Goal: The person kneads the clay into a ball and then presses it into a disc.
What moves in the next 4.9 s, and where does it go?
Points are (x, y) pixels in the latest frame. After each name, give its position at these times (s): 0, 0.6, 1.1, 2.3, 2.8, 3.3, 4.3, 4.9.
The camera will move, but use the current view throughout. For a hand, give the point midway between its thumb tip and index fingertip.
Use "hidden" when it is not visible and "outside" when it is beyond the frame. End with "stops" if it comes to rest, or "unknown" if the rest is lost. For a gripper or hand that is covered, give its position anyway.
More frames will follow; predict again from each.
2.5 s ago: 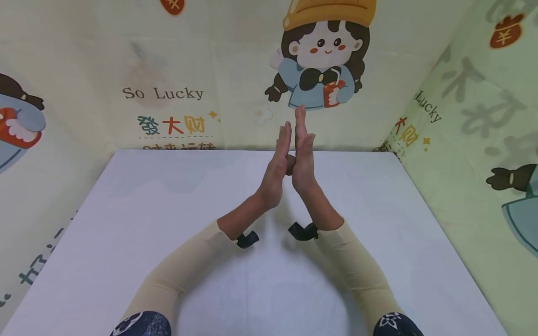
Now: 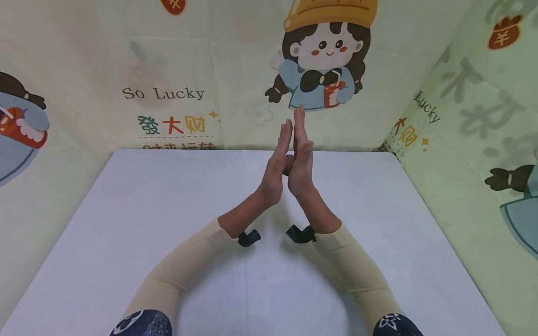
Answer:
brown clay ball: (288, 165) (283, 163) (274, 164) (288, 162) (277, 161) (275, 162) (287, 167) (280, 166)
left hand: (286, 135) (277, 124) (267, 116) (283, 129) (269, 116) (268, 118) (282, 138) (271, 124)
right hand: (303, 122) (294, 130) (285, 141) (300, 120) (286, 130) (283, 135) (303, 121) (291, 130)

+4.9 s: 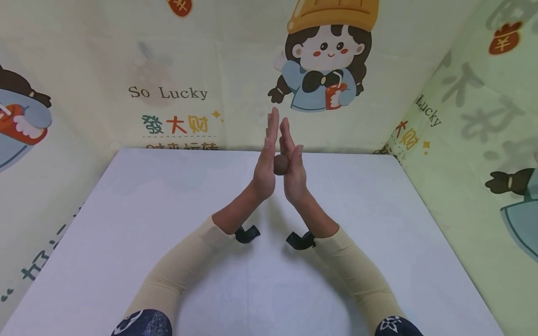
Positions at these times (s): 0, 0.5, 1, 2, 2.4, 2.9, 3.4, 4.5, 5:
left hand: (273, 123) (261, 113) (274, 127) (284, 135) (273, 122) (263, 116) (274, 126) (285, 134) (273, 123)
right hand: (292, 129) (283, 139) (286, 136) (302, 123) (293, 130) (285, 141) (289, 136) (303, 129) (294, 137)

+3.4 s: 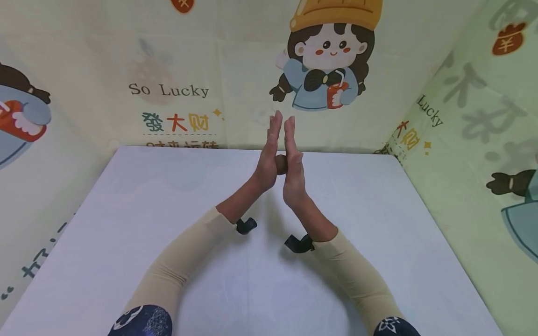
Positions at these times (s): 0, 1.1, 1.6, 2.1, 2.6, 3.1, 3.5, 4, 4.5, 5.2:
brown clay ball: (282, 164) (291, 167) (284, 166) (278, 164) (289, 167) (294, 168) (293, 169) (286, 167) (279, 166) (288, 169)
left hand: (276, 124) (288, 132) (276, 121) (271, 116) (285, 132) (290, 139) (289, 138) (278, 126) (269, 116) (284, 132)
right hand: (292, 134) (306, 127) (296, 136) (291, 140) (305, 128) (315, 121) (308, 127) (297, 130) (289, 139) (302, 128)

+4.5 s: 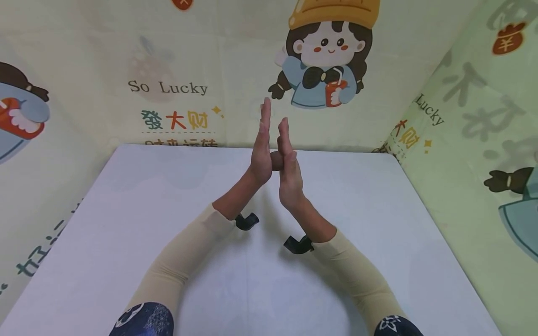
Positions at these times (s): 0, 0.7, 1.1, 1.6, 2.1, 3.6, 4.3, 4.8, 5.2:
brown clay ball: (277, 161) (285, 164) (288, 163) (281, 163) (272, 162) (290, 164) (278, 163) (271, 164) (277, 165)
left hand: (266, 111) (281, 128) (284, 130) (275, 121) (263, 110) (286, 138) (273, 123) (265, 118) (273, 127)
right hand: (286, 134) (299, 124) (302, 118) (291, 123) (281, 133) (306, 113) (289, 127) (281, 137) (288, 128)

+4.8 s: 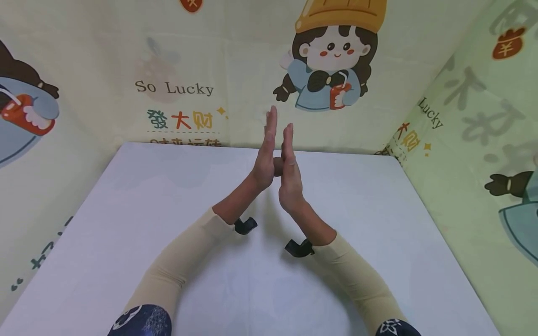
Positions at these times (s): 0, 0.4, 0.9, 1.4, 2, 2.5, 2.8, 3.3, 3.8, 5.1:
brown clay ball: (278, 166) (284, 167) (291, 167) (288, 169) (283, 170) hidden hidden hidden (298, 200) hidden
left hand: (274, 121) (280, 130) (288, 138) (286, 133) (282, 130) (280, 131) (283, 136) (283, 153) (271, 166) (249, 173)
right hand: (289, 140) (296, 132) (305, 123) (300, 130) (292, 135) (281, 156) (281, 177) (284, 178) (280, 170) (275, 179)

